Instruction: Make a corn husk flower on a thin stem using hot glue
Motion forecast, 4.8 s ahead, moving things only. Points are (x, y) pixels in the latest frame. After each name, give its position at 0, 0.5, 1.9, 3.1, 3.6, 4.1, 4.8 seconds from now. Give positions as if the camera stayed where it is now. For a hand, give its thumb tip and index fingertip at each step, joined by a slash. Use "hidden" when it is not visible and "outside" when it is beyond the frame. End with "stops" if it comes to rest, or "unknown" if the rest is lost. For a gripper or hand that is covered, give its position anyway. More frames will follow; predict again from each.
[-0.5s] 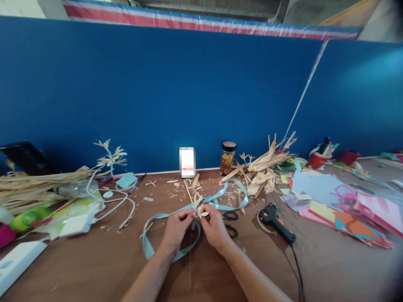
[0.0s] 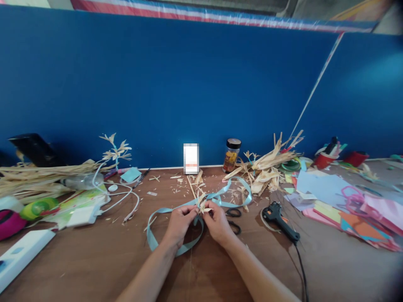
black hot glue gun: (278, 219) (278, 219) (278, 218) (233, 190) (281, 194) (255, 192) (217, 191)
coil of thin wire: (269, 221) (269, 221) (269, 221) (214, 210) (258, 198) (269, 205) (289, 216)
left hand: (199, 208)/(201, 208) (199, 209)/(202, 207) (197, 208)/(196, 206) (197, 208)/(199, 208) (197, 207)/(199, 209) (198, 208)/(201, 210) (206, 212)/(210, 213)
right hand: (204, 210)/(202, 213) (204, 210)/(202, 211) (293, 232)/(288, 223) (229, 201)/(231, 202) (276, 203)/(282, 205) unknown

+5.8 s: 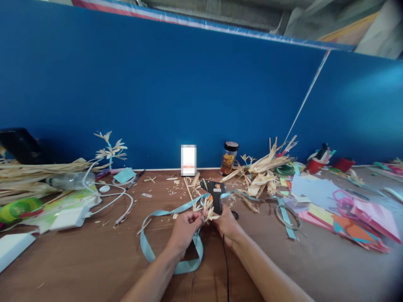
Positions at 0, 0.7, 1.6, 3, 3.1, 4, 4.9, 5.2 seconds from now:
corn husk flower on thin stem: (207, 210) (196, 206) (194, 206) (196, 207) (194, 205) stops
black hot glue gun: (216, 193) (229, 191) (222, 197) (231, 196) (229, 201) (208, 212) stops
left hand: (207, 216)/(207, 219) (192, 207)/(194, 209) (191, 205)/(191, 208) (191, 207)/(191, 207) (188, 206)/(188, 206) stops
right hand: (207, 212)/(209, 205) (236, 194)/(229, 204) (229, 199)/(221, 206) (233, 204)/(220, 209) (233, 208)/(217, 219) (215, 215)/(206, 228) stops

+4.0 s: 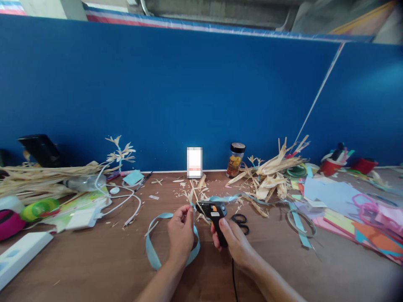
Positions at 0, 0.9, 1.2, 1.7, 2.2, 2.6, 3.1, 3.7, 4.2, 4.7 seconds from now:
corn husk flower on thin stem: (198, 208) (197, 208) (197, 208) (197, 208) (199, 208) (201, 206) (203, 206) (208, 217) (210, 218) (214, 217)
black hot glue gun: (215, 216) (214, 216) (214, 215) (214, 215) (218, 212) (243, 196) (269, 217) (284, 233) stops
left hand: (194, 208)/(193, 208) (194, 208)/(194, 208) (193, 208)/(194, 208) (193, 208)/(194, 208) (194, 209)/(194, 208) (197, 208)/(196, 208) (204, 213)/(201, 210) (212, 224)/(211, 220) (214, 226)/(216, 222) (212, 222)/(212, 224)
right hand: (222, 219)/(213, 233) (220, 220)/(215, 234) (220, 220)/(214, 235) (220, 220)/(214, 235) (227, 215)/(217, 231) (243, 201)/(243, 205) (274, 225)/(282, 224) (235, 218)/(232, 217) (217, 222)/(217, 223) (214, 221)/(216, 221)

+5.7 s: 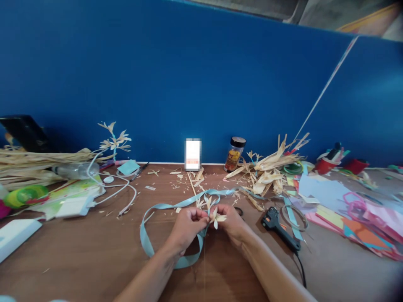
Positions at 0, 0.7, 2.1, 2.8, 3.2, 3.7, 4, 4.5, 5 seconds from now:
corn husk flower on thin stem: (212, 211) (212, 209) (212, 207) (210, 207) (210, 208) (210, 208) (209, 208) (209, 207) (205, 203)
left hand: (212, 219)/(209, 219) (210, 213)/(212, 218) (210, 212)/(210, 217) (207, 211)/(209, 216) (206, 213)/(209, 217) (207, 213)/(208, 217) (208, 212)/(208, 217) (207, 212)/(209, 216) (201, 207)/(203, 208)
right hand: (209, 220)/(212, 218) (210, 218)/(214, 217) (210, 217)/(212, 214) (211, 213)/(210, 213) (210, 215)/(212, 217) (208, 214)/(212, 215) (210, 212)/(211, 214) (210, 211)/(210, 213) (204, 216)/(205, 212)

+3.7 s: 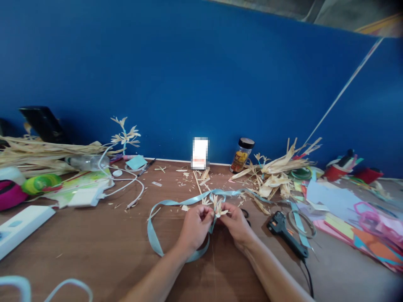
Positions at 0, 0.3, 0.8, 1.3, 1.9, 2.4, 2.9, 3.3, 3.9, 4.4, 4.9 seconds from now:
corn husk flower on thin stem: (217, 207) (216, 207) (216, 206) (212, 201) (212, 200) stops
left hand: (214, 212)/(214, 217) (215, 211)/(214, 216) (214, 211)/(215, 215) (208, 205)/(210, 206) (210, 206)/(212, 207) (213, 208)/(214, 210) (212, 206)/(214, 206) stops
right hand: (216, 213)/(218, 215) (218, 211)/(218, 213) (218, 211)/(216, 213) (211, 215)/(211, 211) (214, 210)/(212, 208) (215, 208)/(215, 210) (219, 205)/(216, 203) stops

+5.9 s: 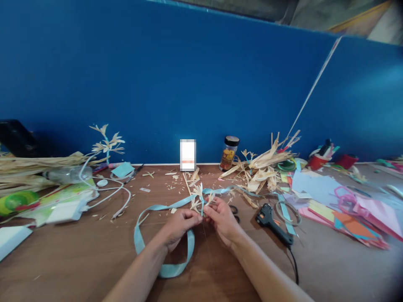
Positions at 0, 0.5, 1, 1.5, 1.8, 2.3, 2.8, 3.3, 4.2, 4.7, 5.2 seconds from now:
right hand: (205, 207)/(208, 201) (204, 207)/(209, 201) (205, 206)/(210, 198) (205, 206)/(202, 210) (206, 210)/(203, 214) (206, 211)/(204, 217) (206, 212)/(205, 217) (205, 210)/(206, 215) (209, 205)/(207, 210) (207, 206)/(207, 208) (207, 204)/(204, 206)

